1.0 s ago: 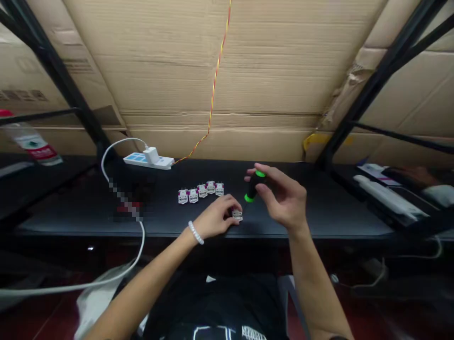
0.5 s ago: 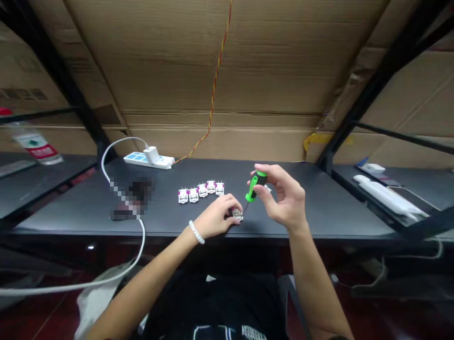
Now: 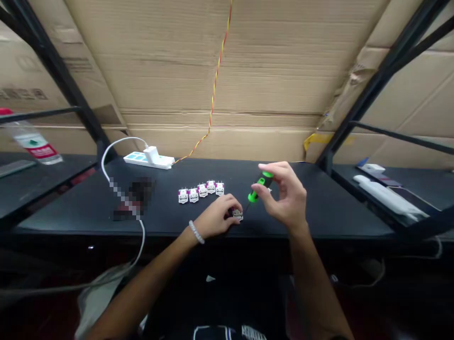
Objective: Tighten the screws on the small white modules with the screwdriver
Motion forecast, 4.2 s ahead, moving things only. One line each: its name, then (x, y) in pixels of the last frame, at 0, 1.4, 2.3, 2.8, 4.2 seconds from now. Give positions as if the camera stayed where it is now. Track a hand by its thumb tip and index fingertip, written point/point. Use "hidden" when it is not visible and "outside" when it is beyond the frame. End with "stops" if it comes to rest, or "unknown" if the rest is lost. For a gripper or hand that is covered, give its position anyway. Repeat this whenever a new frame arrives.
right hand: (253, 186)/(256, 167) (258, 183)/(257, 161) (263, 183)/(256, 165) (263, 185)/(257, 168) (248, 188)/(256, 171)

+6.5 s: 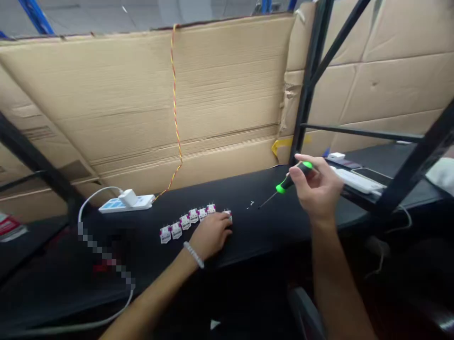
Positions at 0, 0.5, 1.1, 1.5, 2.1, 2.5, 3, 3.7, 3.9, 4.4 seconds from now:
green and black screwdriver: (287, 182) (281, 184) (307, 174) (305, 176) (302, 177) (272, 188) (259, 192) (226, 228) stops
small white and magenta module: (228, 216) (214, 238) hidden hidden (210, 237) stops
left hand: (230, 231)/(233, 230) (218, 233)/(225, 233) (251, 204)/(252, 203) (250, 207)/(255, 205) (234, 194)/(241, 196) (208, 225)/(209, 228) (208, 224)/(206, 225) (201, 225)/(207, 226) (201, 225)/(208, 226) (205, 225)/(208, 226)
right hand: (289, 168)/(293, 158) (284, 168)/(288, 158) (319, 157)/(324, 151) (314, 158)/(319, 152) (311, 159)/(314, 153) (272, 175)/(277, 165) (259, 182)/(262, 170) (207, 229)/(204, 230) (208, 229)/(203, 229) (210, 227)/(207, 229)

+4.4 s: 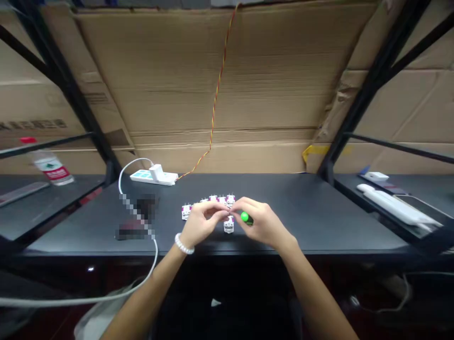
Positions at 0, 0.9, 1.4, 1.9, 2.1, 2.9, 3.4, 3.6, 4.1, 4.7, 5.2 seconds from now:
green and black screwdriver: (247, 218) (239, 228) (238, 228) (237, 229) (237, 229) (237, 230) (239, 227) (249, 210) (255, 199) (253, 200) (249, 202)
left hand: (229, 212)/(230, 213) (227, 224)/(227, 230) (226, 225)/(227, 231) (225, 225)/(227, 231) (224, 225)/(227, 232) (225, 227)/(228, 232) (228, 230)/(228, 232) (229, 230)/(228, 231) (233, 235)/(234, 236) stops
right hand: (234, 214)/(230, 215) (234, 229)/(230, 233) (232, 229)/(229, 233) (233, 230)/(227, 234) (231, 230)/(226, 234) (233, 232)/(228, 237) (232, 231)/(229, 234) (248, 220)/(236, 209) (252, 197)/(256, 177) (248, 198)/(253, 178) (240, 205)/(248, 181)

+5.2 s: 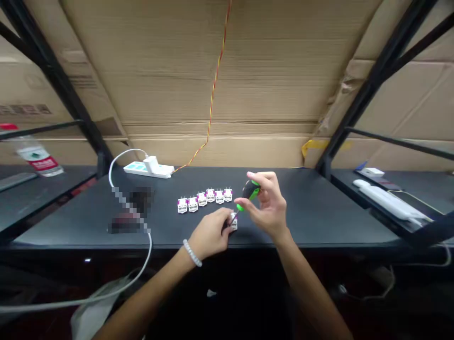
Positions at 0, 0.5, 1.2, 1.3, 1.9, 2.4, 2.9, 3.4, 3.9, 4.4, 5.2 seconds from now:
right hand: (238, 199)/(246, 174) (242, 198)/(244, 177) (240, 198)/(242, 177) (239, 197)/(242, 177) (248, 195)/(243, 175) (245, 196)/(241, 178) (244, 195)/(243, 173) (240, 198)/(242, 176) (240, 198)/(239, 176) stops

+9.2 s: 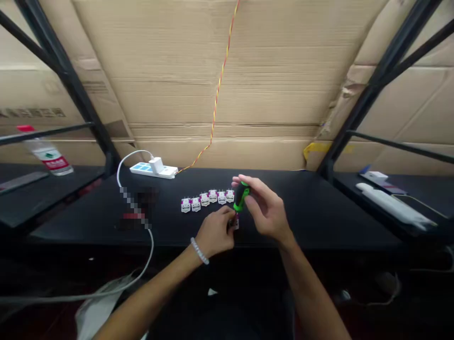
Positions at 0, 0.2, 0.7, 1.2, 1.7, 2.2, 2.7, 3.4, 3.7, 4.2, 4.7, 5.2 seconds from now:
green and black screwdriver: (240, 199) (241, 201) (242, 198) (309, 178) (340, 177) (332, 177) (332, 177) (331, 178) (331, 177) (330, 178) (327, 178) (318, 179)
left hand: (230, 228)/(235, 229) (230, 228)/(234, 229) (230, 228)/(235, 228) (230, 219)/(236, 220) (267, 204)/(265, 201) (267, 205)/(265, 200) (262, 202)/(260, 196) (262, 208)/(264, 208) (258, 206)/(263, 210) (261, 205)/(264, 208) (243, 207)/(247, 212) (236, 216)/(237, 222)
right hand: (244, 199)/(237, 179) (239, 201)/(236, 184) (246, 198)/(242, 178) (316, 177)/(337, 155) (350, 175)/(395, 156) (339, 178)/(376, 156) (342, 176)/(372, 155) (339, 177)/(370, 157) (338, 177)/(367, 157) (335, 178)/(366, 156) (334, 178)/(363, 157) (324, 179)/(350, 157)

